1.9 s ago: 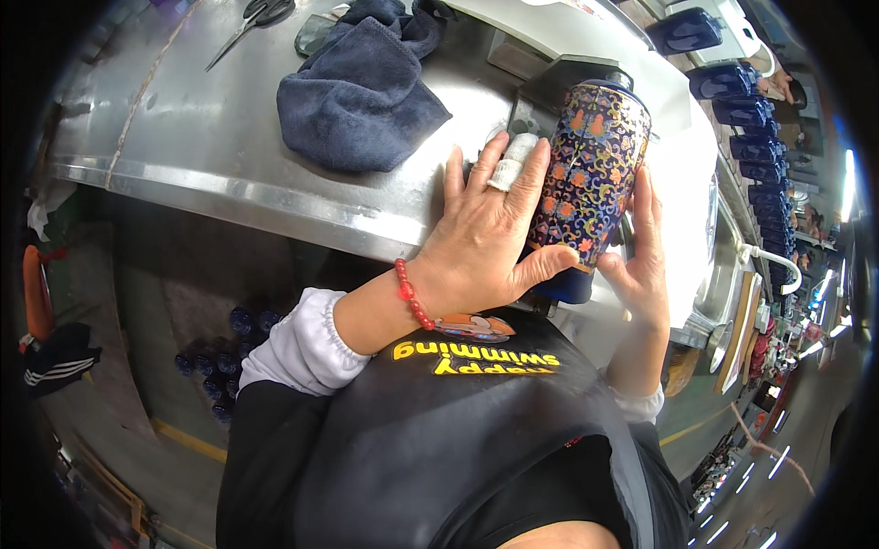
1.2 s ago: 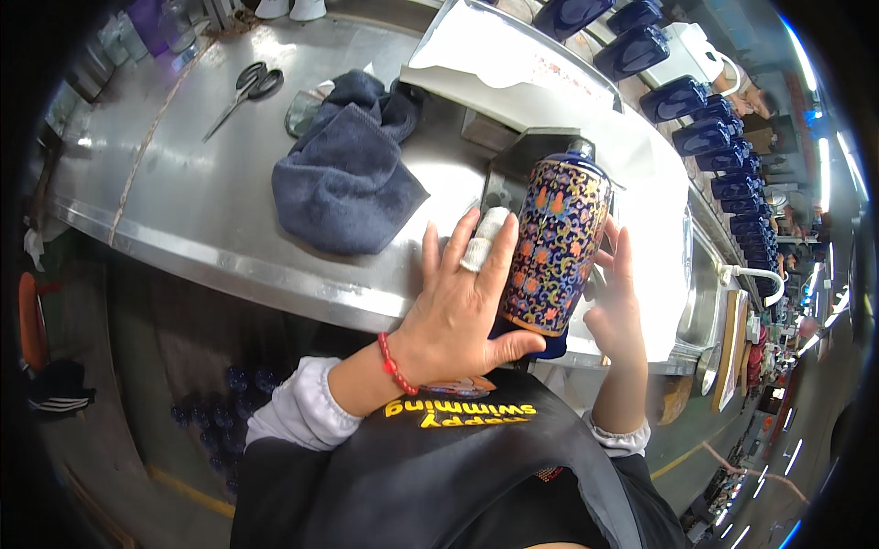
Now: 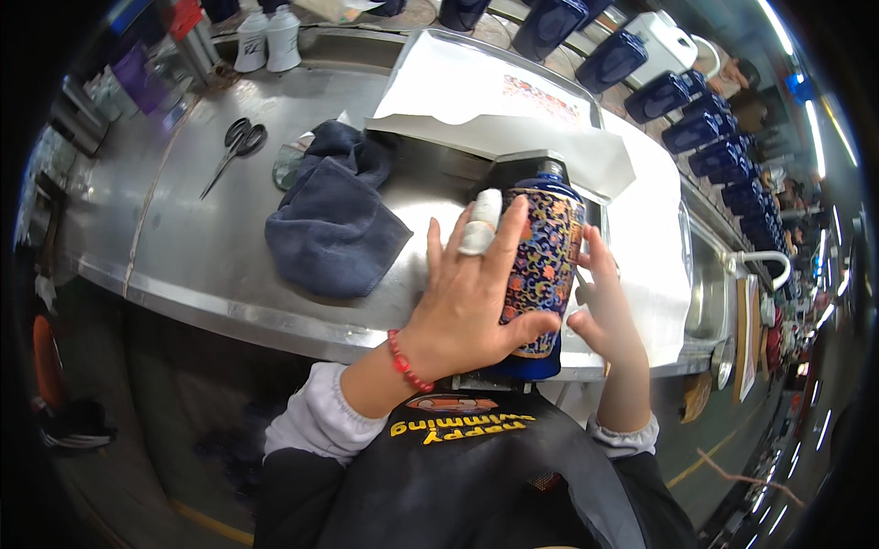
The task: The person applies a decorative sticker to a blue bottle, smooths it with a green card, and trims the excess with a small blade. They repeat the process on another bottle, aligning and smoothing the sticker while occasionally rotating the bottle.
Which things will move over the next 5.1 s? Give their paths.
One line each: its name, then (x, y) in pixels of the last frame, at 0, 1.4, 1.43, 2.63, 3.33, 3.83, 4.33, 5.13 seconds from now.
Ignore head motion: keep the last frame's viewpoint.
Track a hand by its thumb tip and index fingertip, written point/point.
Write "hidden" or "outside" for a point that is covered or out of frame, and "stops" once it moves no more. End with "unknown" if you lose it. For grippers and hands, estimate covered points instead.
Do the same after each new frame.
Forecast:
left hand: (561, 338)/(525, 207) (515, 329)/(526, 200) (512, 333)/(527, 201) unknown
right hand: (567, 320)/(590, 227) (545, 336)/(569, 226) (540, 341)/(566, 228) (533, 352)/(568, 227) (529, 352)/(563, 230) (534, 346)/(565, 218) (536, 342)/(566, 216) (604, 246)/(606, 226)

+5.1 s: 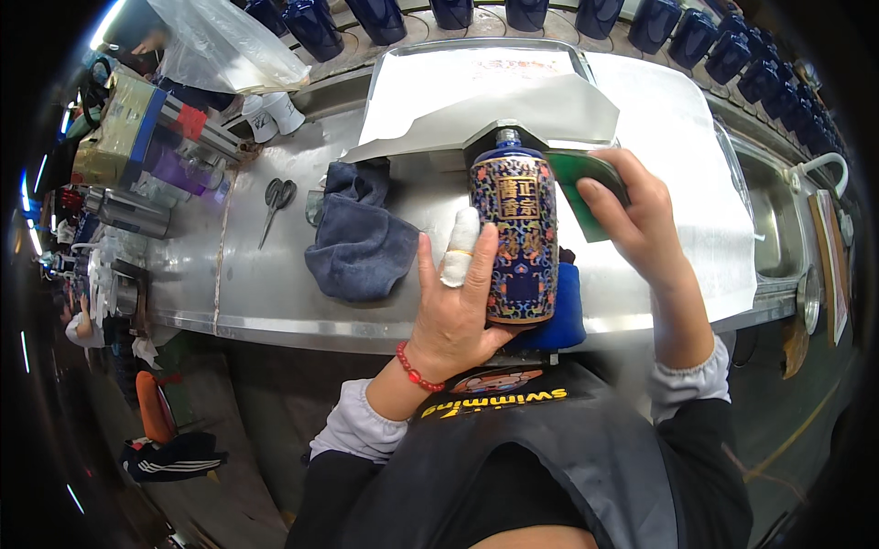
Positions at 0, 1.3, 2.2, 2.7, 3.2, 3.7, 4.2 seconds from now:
left hand: (526, 324)/(481, 227) (536, 306)/(502, 190) (556, 264)/(510, 158) (559, 265)/(506, 157) (576, 294)/(535, 164) (568, 318)/(505, 181) (563, 331)/(506, 206)
right hand: (586, 189)/(580, 168) (541, 327)/(544, 263) stops

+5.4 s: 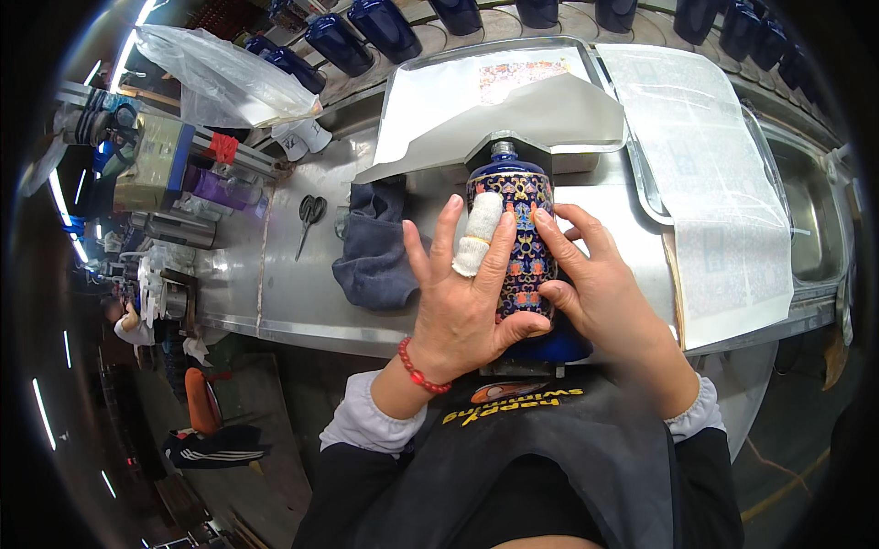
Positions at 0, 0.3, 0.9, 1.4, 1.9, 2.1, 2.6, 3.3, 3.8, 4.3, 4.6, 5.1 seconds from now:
green scraper card: hidden hidden hidden hidden hidden hidden hidden hidden (527, 319) (606, 301) (587, 297) (541, 379)
left hand: (552, 329)/(508, 216) (545, 315)/(506, 210) (554, 342)/(524, 225) (540, 351)/(514, 245) (538, 346)/(513, 248) (529, 350)/(506, 245) (538, 374)/(526, 272) (537, 364)/(529, 281) (524, 328)/(469, 261) (516, 339)/(526, 313) (520, 353)/(527, 321) (522, 326)/(479, 260)
right hand: (539, 289)/(535, 217) (537, 291)/(534, 218) (538, 289)/(535, 215) (538, 311)/(539, 235) (539, 316)/(539, 238) (540, 321)/(541, 243) (538, 326)/(538, 254) (542, 328)/(542, 256) (558, 330)/(548, 316) (597, 320)/(600, 301) (578, 302)/(578, 286) (555, 368)/(538, 355)

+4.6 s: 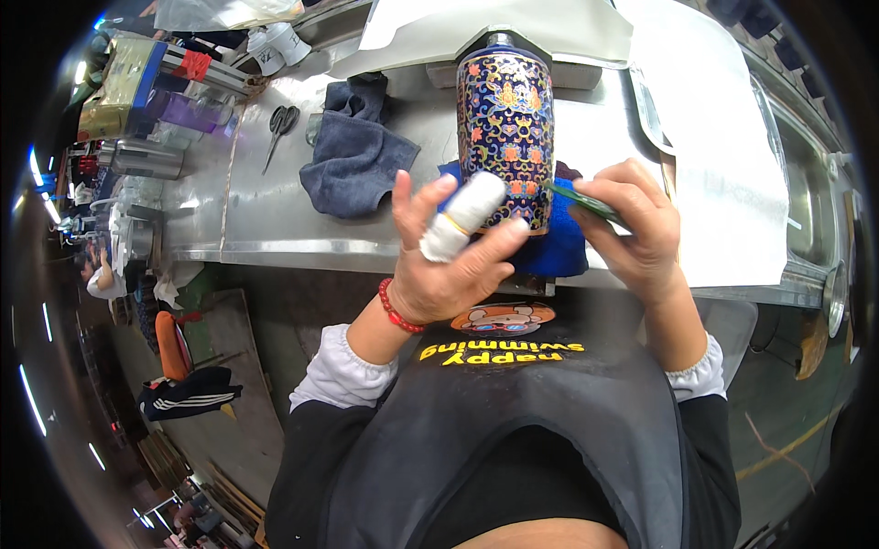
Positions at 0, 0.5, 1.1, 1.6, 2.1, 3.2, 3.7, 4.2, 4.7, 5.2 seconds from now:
green scraper card: (588, 205) (534, 292) (573, 232) (580, 248) (555, 244) (588, 241) (585, 248) (581, 239) stops
left hand: (505, 267)/(517, 226) (510, 234)/(468, 148) (512, 257)/(459, 135) (516, 242)/(461, 140) (515, 244)/(453, 143) (501, 273)/(502, 225) (507, 229)/(475, 152) (508, 228)/(473, 133) (511, 226)/(470, 125) (515, 222)/(469, 112)
right hand: (575, 211)/(580, 189) (549, 283)/(533, 261) (571, 251)/(574, 219) (586, 253)/(587, 234) (574, 264)/(565, 244) (571, 250)/(578, 222) (568, 258)/(577, 232) (563, 248)/(571, 224) stops

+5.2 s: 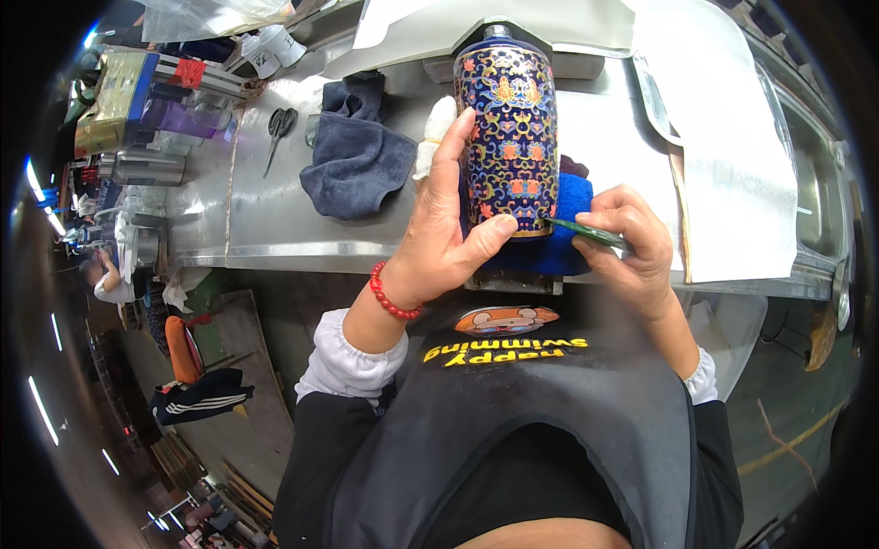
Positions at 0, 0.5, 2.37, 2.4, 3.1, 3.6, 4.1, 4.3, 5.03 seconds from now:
green scraper card: (588, 233) (545, 265) (543, 251) (543, 251) (549, 244) (550, 253) (545, 280) (543, 228) (539, 137)
left hand: (519, 222)/(467, 108) (506, 234)/(472, 146) (502, 228)/(468, 124) (504, 227)/(469, 124) (508, 233)/(449, 135) (522, 249)/(470, 126) (496, 228)/(460, 124) (519, 252)/(459, 133) (493, 125)/(500, 59)
right hand: (571, 244)/(579, 220) (567, 261)/(565, 242) (562, 262)/(548, 248) (561, 262)/(546, 250) (565, 256)/(551, 235) (570, 268)/(553, 244) (568, 280)/(546, 259) (568, 254)/(548, 234) (559, 137)/(542, 109)

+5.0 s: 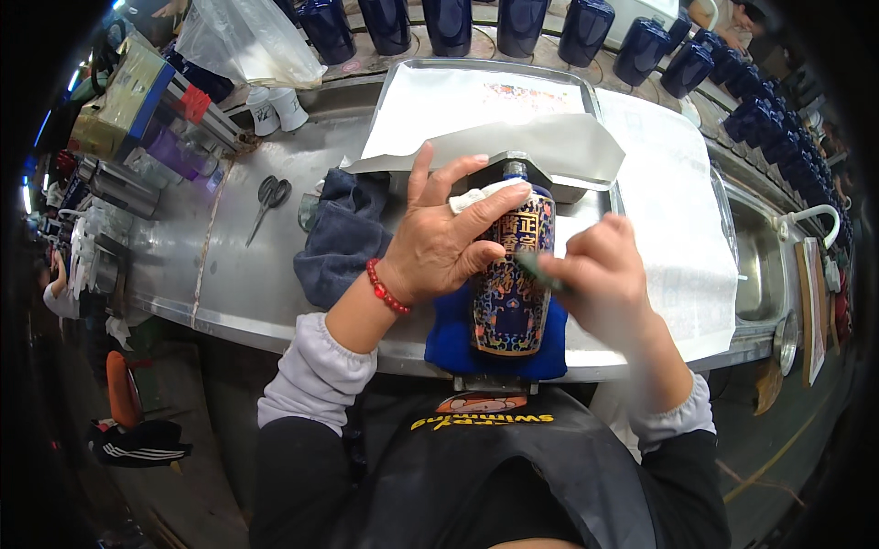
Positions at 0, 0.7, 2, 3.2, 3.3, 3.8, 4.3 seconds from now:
green scraper card: (538, 270) (591, 310) (535, 386) (578, 321) (579, 322) hidden hidden
left hand: (505, 259)/(513, 193) (496, 348)/(470, 271) (500, 357)/(466, 252) (495, 326)/(461, 237) (509, 343)/(468, 242) (498, 340)/(474, 266) (491, 344)/(472, 259)
right hand: (552, 269)/(547, 250) (595, 294)/(589, 282) (541, 391)/(535, 376) (570, 316)/(574, 305) (572, 317)/(578, 304) (555, 341)/(520, 321) (549, 352)/(512, 339)

